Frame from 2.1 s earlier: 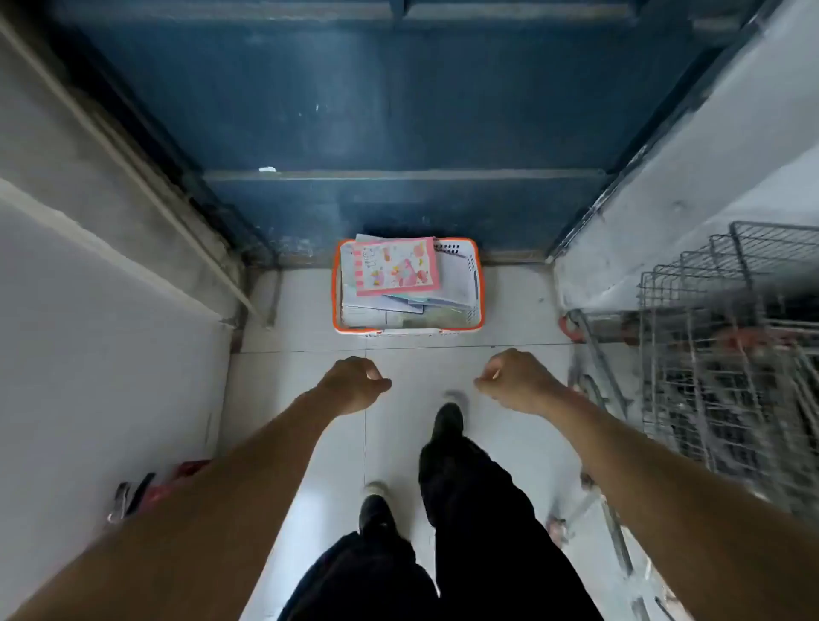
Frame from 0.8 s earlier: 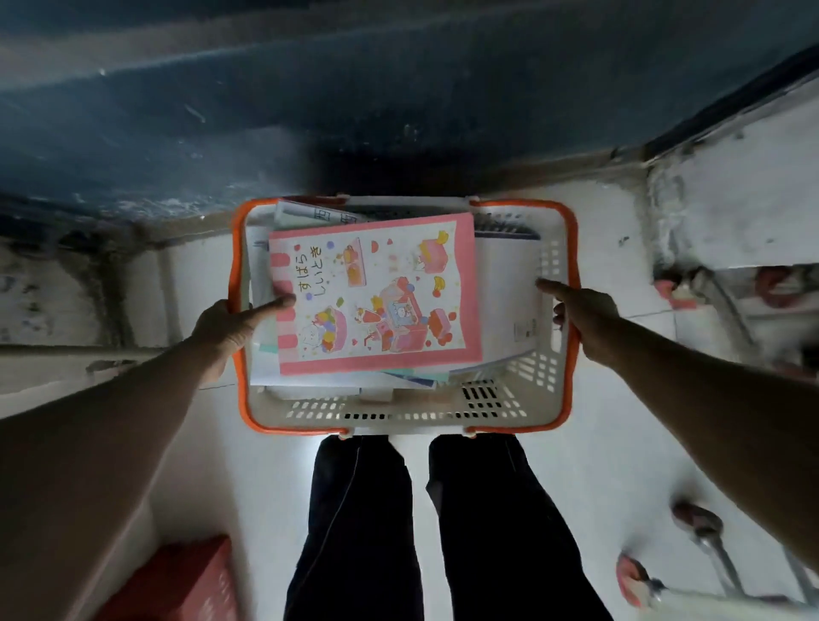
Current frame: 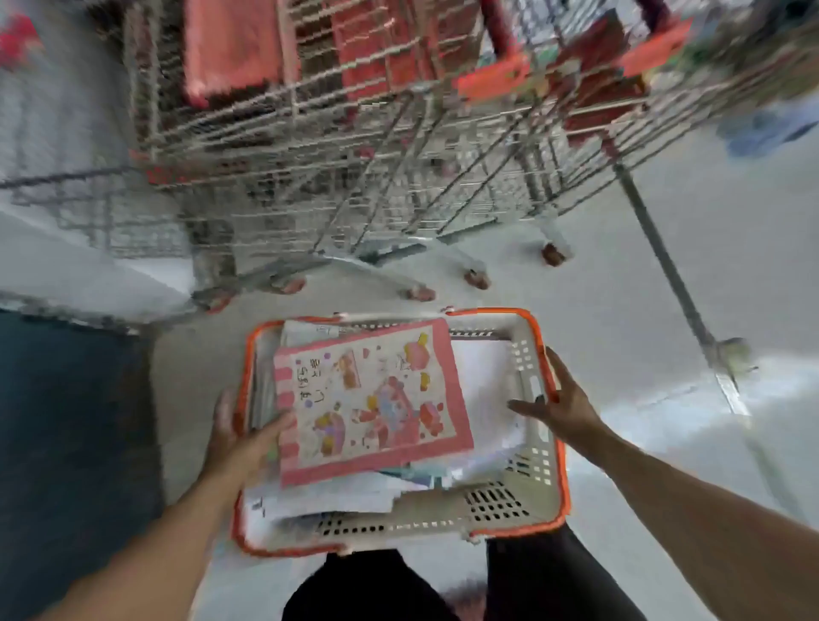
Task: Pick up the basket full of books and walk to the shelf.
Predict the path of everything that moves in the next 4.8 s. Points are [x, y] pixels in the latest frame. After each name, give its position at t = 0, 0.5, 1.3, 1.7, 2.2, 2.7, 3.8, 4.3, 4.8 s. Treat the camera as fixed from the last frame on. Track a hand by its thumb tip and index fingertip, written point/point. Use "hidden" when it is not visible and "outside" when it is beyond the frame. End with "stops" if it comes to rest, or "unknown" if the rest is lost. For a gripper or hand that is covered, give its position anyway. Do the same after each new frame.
white basket with orange rim: [403, 433] [782, 344] outside outside outside outside outside outside outside
pink cartoon notebook: [372, 402] outside outside outside outside outside outside outside outside
white notebook with witch cartoons: [488, 399] outside outside outside outside outside outside outside outside
left hand: [297, 416]/[241, 388] [692, 267]/[614, 229] outside outside outside outside outside outside outside
right hand: [507, 405]/[542, 348] outside outside outside outside outside outside outside outside

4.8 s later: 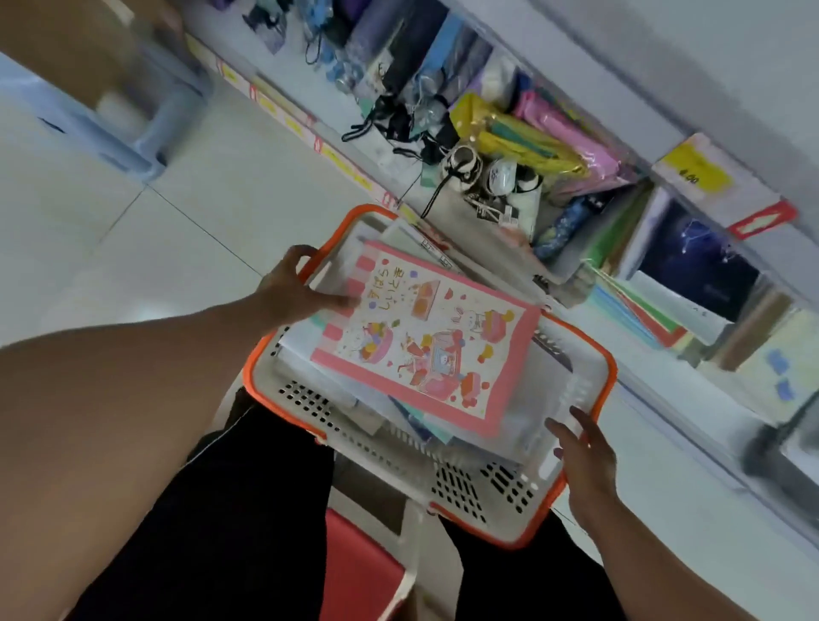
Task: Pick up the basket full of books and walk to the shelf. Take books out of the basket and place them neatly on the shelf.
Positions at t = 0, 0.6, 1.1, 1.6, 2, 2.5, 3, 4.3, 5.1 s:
white basket with orange rim: [430, 376] [436, 354] [439, 368] stops
pink cartoon notebook: [427, 335] [434, 329] [437, 324] [437, 332] [483, 267] [423, 247] [420, 246] [584, 50] hidden
white notebook with witch cartoons: [534, 403] [519, 388] [498, 392] [498, 392] [498, 392] [498, 392] [490, 392] [364, 176] outside
left hand: [360, 303]/[325, 258] [385, 302]/[351, 255] [433, 326]/[426, 283] [428, 322]/[419, 302] [446, 269]/[418, 288] [405, 276]/[421, 230] [399, 247]/[419, 201] [270, 117]/outside outside
right hand: [544, 418]/[566, 404] [532, 407]/[552, 394] [475, 360]/[507, 310] [508, 306]/[511, 308] [550, 290]/[555, 294] [476, 335]/[488, 301] [489, 337]/[513, 334] [436, 227]/[444, 177] outside

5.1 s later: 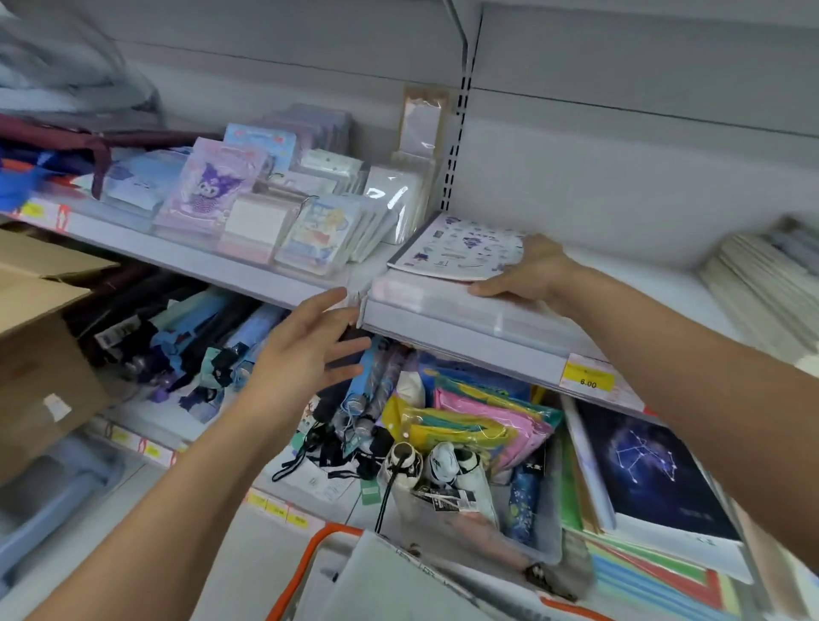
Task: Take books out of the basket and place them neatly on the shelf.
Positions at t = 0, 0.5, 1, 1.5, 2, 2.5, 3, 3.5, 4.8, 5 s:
mint green notebook with dark-coated figure: [403, 586] [403, 586] outside outside [381, 570] [372, 538] [506, 500] [310, 243] [464, 272] [465, 276]
white notebook with small bottle doodle: outside outside outside outside outside outside outside [426, 562] [474, 248] [472, 249]
left hand: [347, 309]/[349, 287] [380, 359]/[389, 349] [443, 561]/[422, 572] outside [357, 531]/[396, 476] [341, 508]/[398, 455] [448, 583]/[500, 469] [309, 402]/[299, 291] [352, 311]/[367, 306] [347, 310]/[361, 304]
right hand: [461, 292]/[517, 258] [513, 253]/[527, 235] outside outside/[517, 618] outside/[521, 601] [540, 602]/[541, 588] [509, 451]/[491, 465] [480, 520]/[469, 444] [507, 259]/[532, 267] [510, 259]/[532, 269]

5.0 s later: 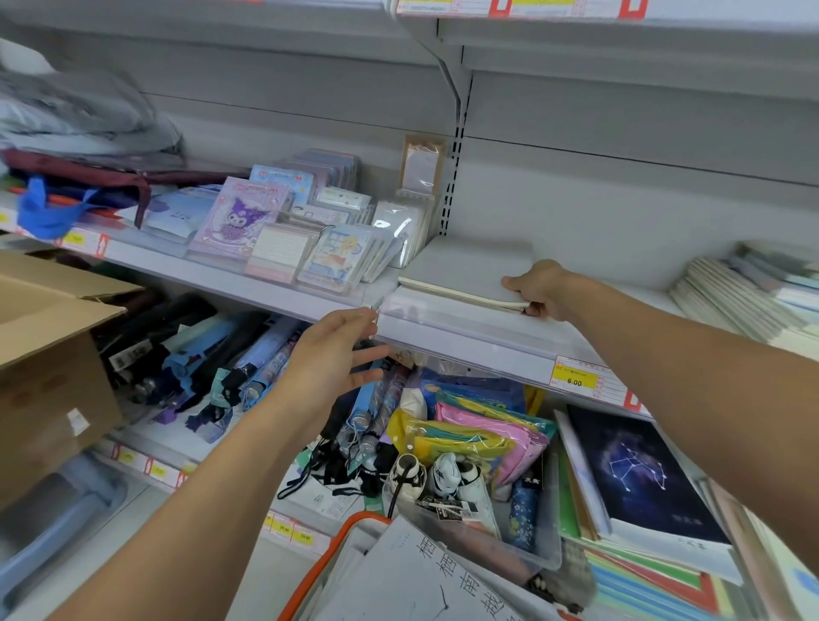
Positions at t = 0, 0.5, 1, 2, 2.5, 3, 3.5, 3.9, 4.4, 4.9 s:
white notebook with small bottle doodle: [470, 269] [464, 288] [475, 279] [484, 272] [481, 272] [507, 311] stops
white notebook with birds: [429, 583] [429, 583] [429, 583] [429, 583] [429, 583] [429, 583] outside [485, 548] [397, 565] [429, 592]
left hand: [365, 318]/[376, 314] [362, 316]/[369, 316] [355, 321]/[362, 320] [386, 333]/[391, 336] [384, 333]/[388, 335] [440, 455]/[424, 468] [424, 571]/[386, 591] [437, 468]/[437, 466] [378, 483]/[408, 452] [416, 506]/[460, 483]
right hand: [502, 279]/[522, 287] [414, 280]/[410, 244] [412, 286]/[411, 276] [434, 294]/[424, 261] [489, 305]/[537, 289] [504, 404]/[516, 424] outside/[493, 570] [516, 552]/[491, 530] outside [552, 483]/[557, 491]

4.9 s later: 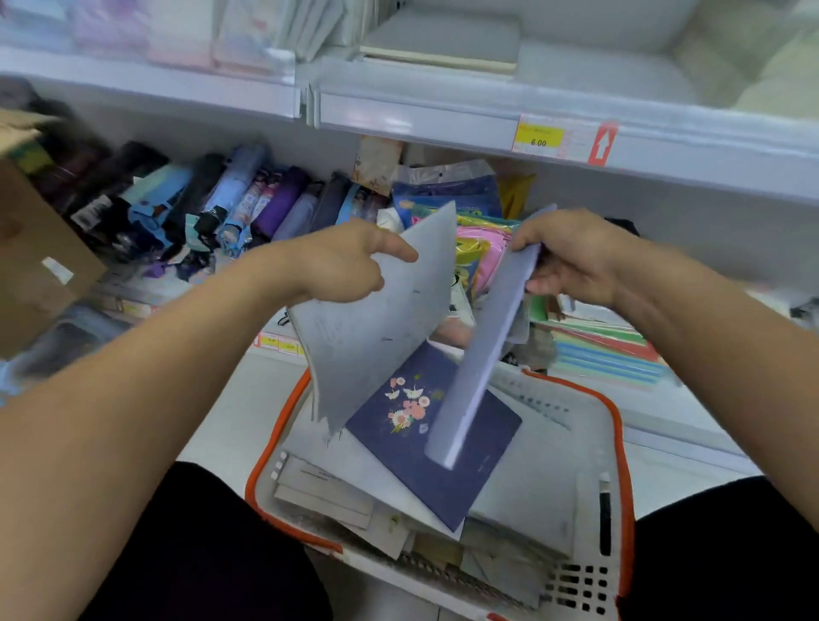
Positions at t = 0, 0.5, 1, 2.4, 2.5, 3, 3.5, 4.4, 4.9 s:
white notebook with birds: [377, 314] [429, 180] hidden [424, 21] [424, 22] hidden hidden hidden hidden
lavender blue cloud notebook: [489, 339] [367, 299] [301, 41] outside outside outside stops
navy notebook with flowers: [433, 429] [433, 429] [433, 429] [433, 429] [433, 429] [415, 418] [421, 378] [346, 278] [377, 202]
white notebook titled Special: [531, 480] [531, 480] [531, 480] [531, 480] [531, 480] [531, 480] [531, 480] [507, 462] [395, 267]
left hand: [378, 278]/[420, 256] [368, 263]/[420, 217] [241, 95]/[230, 24] [293, 65]/[315, 75] [297, 69]/[316, 81] [376, 300]/[348, 326] [379, 321]/[350, 343] [342, 271]/[357, 240] [468, 274]/[453, 231]
right hand: [509, 247]/[512, 249] [454, 187]/[470, 208] [402, 160]/[413, 132] [432, 43]/[488, 55] [436, 46]/[491, 58] [416, 414]/[435, 373] [466, 342]/[460, 340] [479, 418]/[477, 402] [424, 164]/[429, 171]

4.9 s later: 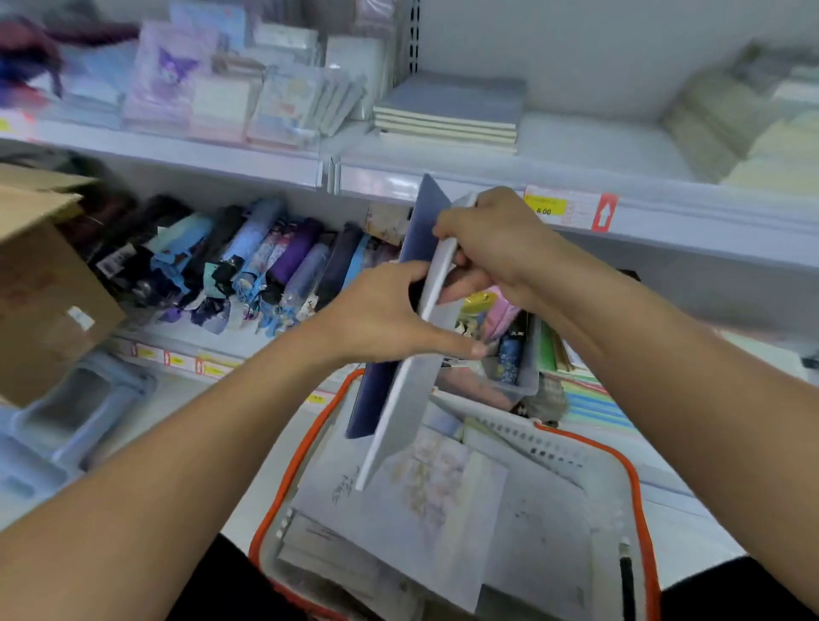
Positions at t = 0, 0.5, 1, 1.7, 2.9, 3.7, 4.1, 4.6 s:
navy notebook with flowers: [403, 294] [224, 291] [434, 101] [428, 96] hidden hidden hidden hidden
white notebook titled Special: [416, 346] [355, 216] [443, 70] [439, 74] [453, 97] stops
pale notebook with watercolor blossoms: [409, 499] [409, 499] [409, 499] [409, 499] [399, 493] [416, 322] [346, 359] [380, 337]
white notebook with small orange drawings: [544, 531] [544, 531] [544, 531] [544, 531] [544, 531] [544, 531] [513, 532] [413, 386]
left hand: [482, 341]/[466, 296] [303, 201]/[267, 114] [263, 114]/[300, 126] [287, 135]/[327, 151] [377, 367]/[366, 368] [405, 313]/[412, 318] [354, 345]/[369, 315] [450, 345]/[422, 307]
right hand: [438, 235]/[443, 241] [428, 226]/[416, 229] [495, 88]/[490, 92] [441, 118]/[500, 131] [431, 500]/[447, 426] [468, 335]/[457, 314] [482, 513]/[485, 442] [452, 293]/[444, 304]

